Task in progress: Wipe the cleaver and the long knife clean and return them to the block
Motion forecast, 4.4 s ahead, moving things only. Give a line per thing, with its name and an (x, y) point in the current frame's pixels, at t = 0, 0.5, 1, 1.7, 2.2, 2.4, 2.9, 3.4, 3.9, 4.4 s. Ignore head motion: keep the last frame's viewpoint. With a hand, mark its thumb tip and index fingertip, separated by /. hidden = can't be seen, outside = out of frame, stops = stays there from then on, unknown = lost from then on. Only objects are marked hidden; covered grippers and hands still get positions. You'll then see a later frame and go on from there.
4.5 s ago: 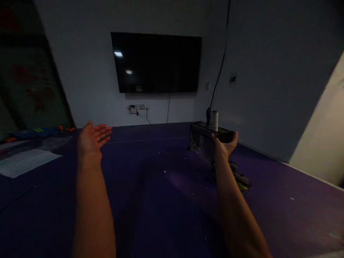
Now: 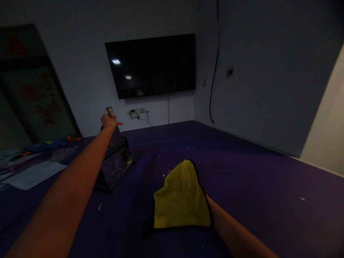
steel cleaver: (113, 129) (139, 131) (169, 175) (169, 165) (161, 172) (148, 170) (153, 171) (152, 171) (149, 171) (148, 171)
yellow and grey cloth: hidden hidden (188, 205) (179, 206) (176, 205) (177, 195) (170, 179) (171, 180) (171, 182) (173, 183)
left hand: (117, 111)/(114, 117) (139, 141)/(146, 127) (180, 230)/(184, 211) (170, 202)/(160, 197) (173, 207)/(170, 209) (167, 198)/(164, 199) (166, 197)/(163, 204) (163, 193)/(160, 206) (161, 190)/(159, 202) (160, 190)/(159, 201)

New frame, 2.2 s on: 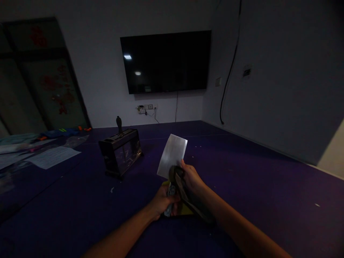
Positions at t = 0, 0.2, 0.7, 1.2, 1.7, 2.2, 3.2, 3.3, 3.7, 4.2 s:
steel cleaver: (172, 163) (159, 161) (164, 162) (163, 162) (160, 162) (159, 162) (164, 163) (165, 163) (168, 163) (171, 165)
yellow and grey cloth: (186, 195) (187, 187) (181, 171) (181, 172) (182, 174) (183, 175) (178, 170) (178, 169) (182, 170) (187, 169)
left hand: (184, 196)/(180, 198) (178, 188)/(174, 189) (177, 187)/(173, 193) (173, 183)/(170, 195) (171, 180)/(169, 191) (171, 181)/(168, 190) (174, 185)/(169, 193) (175, 186)/(170, 193) (177, 189)/(171, 195) (179, 193)/(172, 196)
right hand: (181, 161)/(177, 170) (186, 158)/(186, 155) (183, 170)/(175, 159) (178, 177)/(168, 165) (176, 182)/(166, 166) (176, 183)/(164, 170) (179, 175)/(168, 165) (180, 174)/(169, 164) (183, 169)/(175, 159) (189, 163)/(183, 152)

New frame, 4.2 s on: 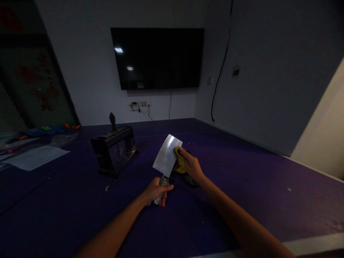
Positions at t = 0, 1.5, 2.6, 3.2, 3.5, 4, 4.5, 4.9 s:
yellow and grey cloth: (182, 164) (176, 164) (185, 159) (183, 157) (181, 159) (175, 165) (181, 160) (190, 154)
left hand: (175, 186)/(168, 190) (172, 184)/(167, 187) (175, 188)/(167, 198) (175, 187)/(166, 196) (174, 184)/(168, 191) (173, 182)/(167, 194) (176, 189)/(169, 191) (177, 191)/(168, 195)
right hand: (184, 158)/(178, 148) (173, 170)/(163, 164) (185, 156)/(179, 147) (183, 158)/(177, 148) (177, 164)/(169, 156) (170, 176)/(157, 169) (177, 163)/(169, 155) (187, 156)/(181, 146)

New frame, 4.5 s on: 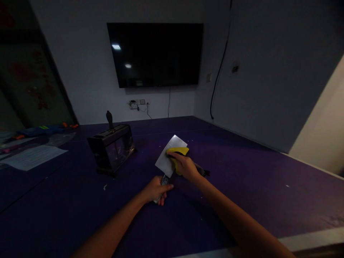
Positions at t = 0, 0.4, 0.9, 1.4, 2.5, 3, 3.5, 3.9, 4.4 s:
yellow and grey cloth: (180, 158) (188, 152) (187, 152) (183, 157) (184, 169) (185, 170) (186, 168) (188, 154) (180, 163)
right hand: (176, 161)/(167, 153) (186, 154)/(180, 144) (183, 155)/(176, 148) (180, 156)/(177, 146) (169, 172)/(159, 166) (164, 175)/(156, 168) (173, 163)/(164, 157) (188, 152)/(181, 144) (179, 159)/(171, 153)

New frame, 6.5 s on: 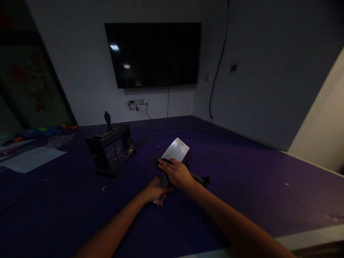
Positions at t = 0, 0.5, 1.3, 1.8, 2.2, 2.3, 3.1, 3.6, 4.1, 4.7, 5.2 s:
steel cleaver: (174, 155) (172, 164) (171, 163) (168, 161) (166, 157) (164, 157) (167, 162) (157, 152) (159, 151) (166, 156) (164, 158)
yellow and grey cloth: (184, 173) (183, 158) (186, 154) (188, 168) (184, 174) (184, 174) (184, 159) (189, 163) (182, 168) (181, 178) (180, 180)
left hand: (174, 189)/(168, 191) (176, 191)/(168, 192) (175, 190)/(167, 193) (173, 187)/(167, 190) (171, 184)/(165, 193) (170, 182)/(164, 192) (173, 188)/(165, 193) (162, 171)/(164, 174) (157, 171)/(150, 168) (164, 172)/(164, 179) (166, 175)/(160, 185)
right hand: (167, 171)/(158, 166) (183, 155)/(175, 148) (188, 153)/(181, 144) (176, 164)/(167, 156) (164, 176)/(155, 171) (163, 177)/(155, 173) (187, 156)/(180, 147) (191, 154)/(187, 145) (181, 156)/(174, 157) (171, 159)/(172, 161) (169, 160)/(169, 164)

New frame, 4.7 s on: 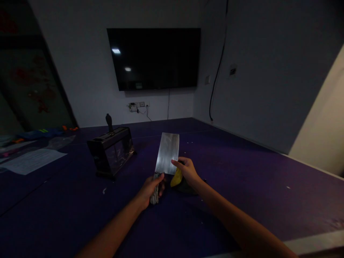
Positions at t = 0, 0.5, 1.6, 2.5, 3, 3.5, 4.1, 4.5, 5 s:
steel cleaver: (166, 158) (164, 160) (159, 159) (155, 158) (158, 159) (162, 160) (167, 162) (165, 161) (164, 161)
yellow and grey cloth: (181, 181) (180, 183) (176, 171) (176, 175) (176, 173) (177, 171) (185, 168) (181, 168) (181, 168)
left hand: (164, 174)/(164, 182) (166, 178)/(160, 188) (163, 178)/(158, 187) (161, 177)/(155, 186) (163, 179)/(157, 185) (164, 180)/(158, 190) stops
right hand: (172, 161)/(172, 164) (169, 163)/(169, 167) (176, 167)/(166, 162) (172, 175)/(163, 172) (173, 173)/(165, 169) (178, 169)/(168, 164) (186, 161)/(175, 155) (183, 163)/(173, 157) (182, 165)/(172, 159)

